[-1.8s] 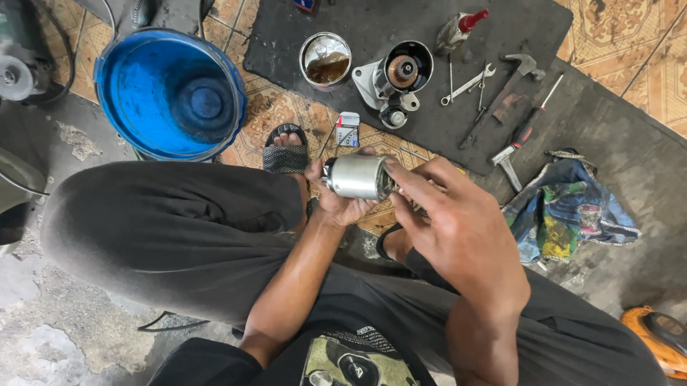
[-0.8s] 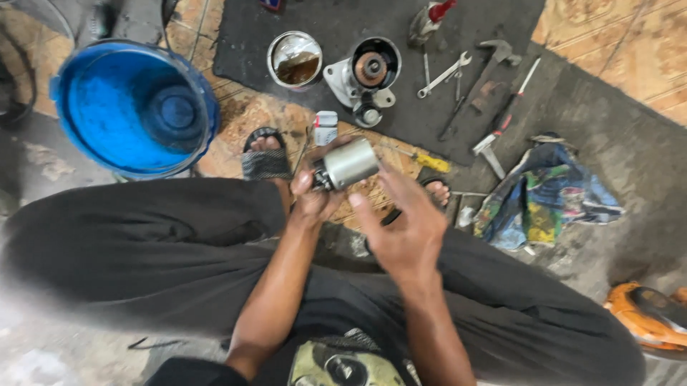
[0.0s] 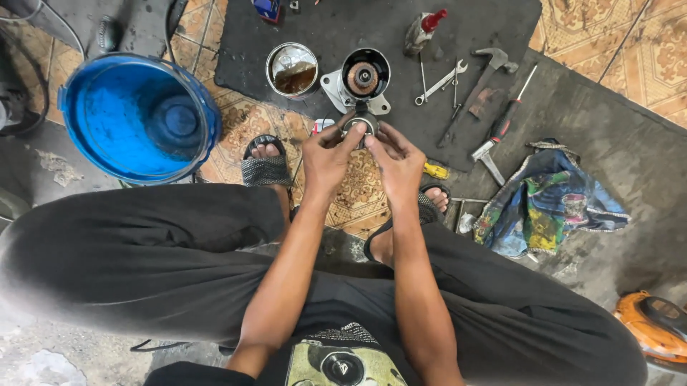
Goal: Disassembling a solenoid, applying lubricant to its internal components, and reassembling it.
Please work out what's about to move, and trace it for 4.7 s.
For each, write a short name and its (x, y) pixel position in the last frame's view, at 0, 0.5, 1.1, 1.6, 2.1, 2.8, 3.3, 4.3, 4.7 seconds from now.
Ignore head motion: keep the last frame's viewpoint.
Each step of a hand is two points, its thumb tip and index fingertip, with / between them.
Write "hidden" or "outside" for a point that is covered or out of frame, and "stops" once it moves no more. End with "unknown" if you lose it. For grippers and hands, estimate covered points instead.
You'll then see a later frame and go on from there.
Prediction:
silver solenoid with black cap: (359, 132) (364, 126) (364, 120) (365, 120) (365, 121) (365, 121) (363, 120) (367, 119) (363, 124)
left hand: (365, 129)/(351, 118) (371, 120)/(355, 109) (369, 116)/(352, 108) (371, 114)/(354, 108) (371, 113)/(352, 110) (372, 112)/(354, 114) (368, 113)/(352, 111) (372, 114)/(354, 116) (372, 120)/(354, 116)
right hand: (368, 141)/(383, 126) (374, 130)/(385, 117) (374, 126)/(384, 112) (377, 121)/(384, 109) (378, 120)/(382, 110) (377, 119)/(381, 112) (379, 121)/(384, 116) (382, 117)/(384, 112) (379, 124)/(382, 116)

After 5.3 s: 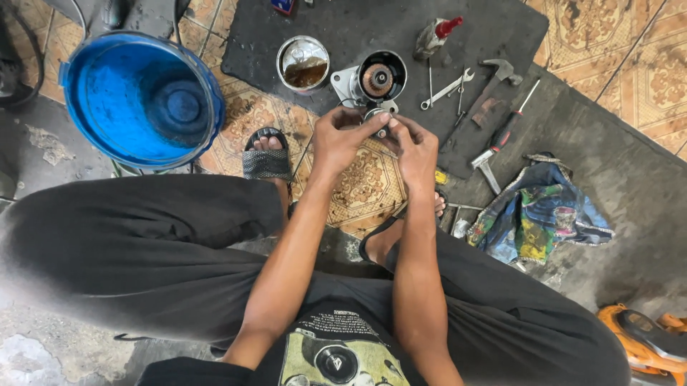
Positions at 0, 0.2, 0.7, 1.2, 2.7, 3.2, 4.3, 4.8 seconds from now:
silver solenoid with black cap: (378, 122) (376, 123) (377, 123) (400, 124) (439, 151) (417, 146) (416, 151) (419, 155)
left hand: (384, 121)/(363, 115) (385, 119)/(362, 116) (384, 120)/(362, 116) (367, 109)/(369, 119) (388, 161)/(405, 147) (380, 152)/(393, 136) (380, 153)/(396, 136) (389, 157)/(400, 140)
right hand: (395, 121)/(393, 115) (396, 122)/(392, 116) (394, 123)/(392, 116) (419, 121)/(408, 119) (479, 160)/(450, 143) (455, 152)/(438, 124) (439, 165)/(444, 137) (441, 168)/(450, 137)

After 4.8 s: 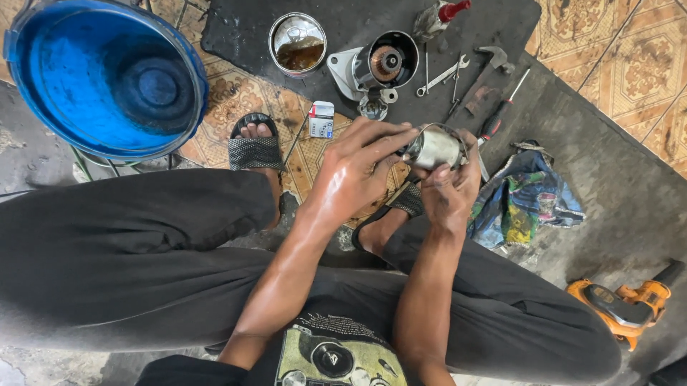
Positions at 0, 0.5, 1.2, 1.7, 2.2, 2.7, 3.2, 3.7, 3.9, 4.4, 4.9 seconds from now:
silver solenoid with black cap: (433, 149) (438, 149) (409, 163) (391, 173) (384, 169) (391, 157) (423, 165) (423, 165) (423, 165) (425, 164) (428, 163)
left hand: (404, 152)/(421, 135) (427, 181)/(425, 138) (308, 99)/(409, 98) (360, 108)/(409, 147) (334, 99)/(387, 125) (367, 103)/(401, 110) (424, 181)/(431, 166) (425, 191)/(431, 164) (427, 186)/(431, 160) (428, 181)/(433, 151) (429, 178)/(433, 150)
right hand: (453, 162)/(458, 129) (457, 158)/(455, 130) (431, 176)/(435, 140) (403, 184)/(406, 152) (401, 176)/(399, 147) (418, 162)/(405, 140) (434, 169)/(427, 139) (436, 172)/(431, 139) (436, 171)/(432, 140) (440, 176)/(446, 142) (440, 177)/(444, 145)

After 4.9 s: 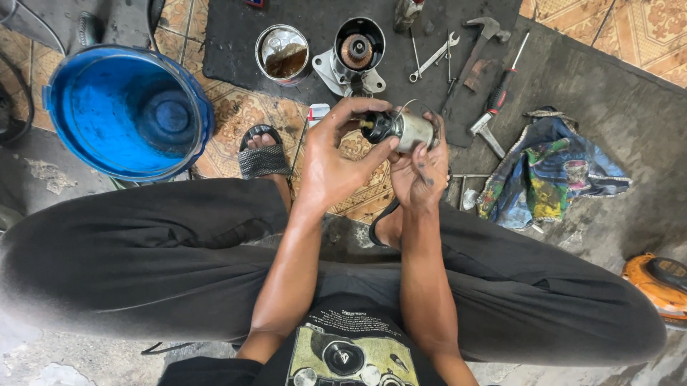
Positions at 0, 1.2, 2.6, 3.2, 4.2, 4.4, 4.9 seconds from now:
silver solenoid with black cap: (404, 130) (414, 132) (420, 141) (417, 142) (418, 142) (418, 137) (440, 131)
left hand: (394, 140)/(388, 109) (404, 137)/(391, 104) (413, 153)/(412, 120) (407, 155)/(412, 130) (412, 151)/(413, 124) (416, 160)/(403, 104) (425, 160)/(417, 132)
right hand: (427, 145)/(429, 114) (434, 147)/(441, 119) (453, 148)/(437, 121) (443, 149)/(434, 120) (432, 152)/(425, 120) (437, 153)/(433, 119) (438, 156)/(467, 132)

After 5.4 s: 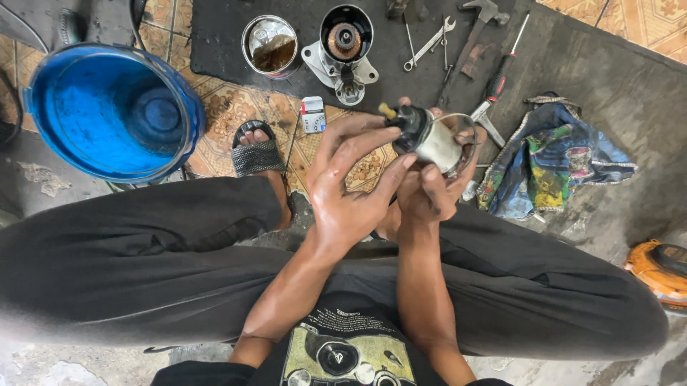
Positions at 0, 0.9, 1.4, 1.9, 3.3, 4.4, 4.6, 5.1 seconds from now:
silver solenoid with black cap: (429, 139) (428, 136) (420, 137) (410, 137) (431, 141) (422, 151) (420, 151) (416, 150)
left hand: (409, 161)/(395, 134) (407, 172)/(408, 156) (401, 165)/(397, 125) (390, 154)/(378, 109) (418, 178)/(402, 136) (416, 177)/(368, 116) (414, 179)/(362, 109) (405, 178)/(358, 105)
right hand: (431, 172)/(458, 136) (427, 171)/(454, 132) (412, 166)/(445, 143) (399, 168)/(437, 145) (429, 176)/(456, 157) (425, 185)/(452, 166) (421, 189)/(451, 168) (421, 190)/(446, 169)

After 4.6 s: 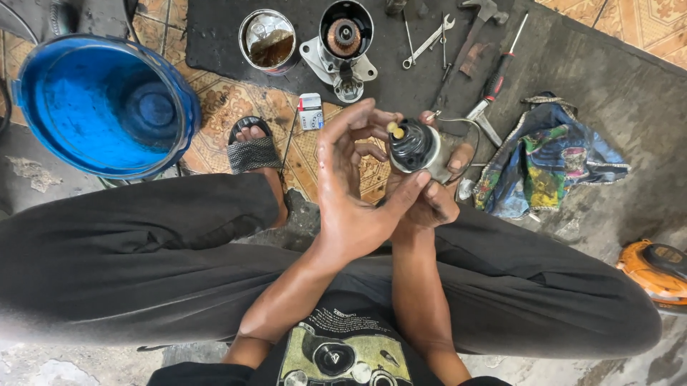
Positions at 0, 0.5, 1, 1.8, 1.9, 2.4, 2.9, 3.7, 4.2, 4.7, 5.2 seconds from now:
silver solenoid with black cap: (423, 150) (419, 149) (423, 151) (417, 149) (417, 149) (415, 148) (411, 151) (397, 203) (365, 225) (367, 240) (381, 247)
left hand: (418, 178)/(367, 107) (409, 177)/(363, 102) (405, 181)/(368, 98) (401, 173)/(358, 86) (402, 176)/(359, 86) (406, 175)/(361, 88) (393, 175)/(361, 96) (366, 224)/(354, 141) (332, 243)/(322, 149) (338, 257)/(339, 161) (350, 266)/(350, 170)
right hand: (423, 188)/(453, 168) (422, 189)/(448, 169) (428, 187)/(452, 164) (419, 186)/(446, 166) (420, 187)/(446, 165) (417, 187)/(442, 166) (402, 181)/(426, 111) (370, 218)/(416, 173) (354, 249)/(425, 217) (345, 262)/(395, 239) (357, 262)/(421, 248)

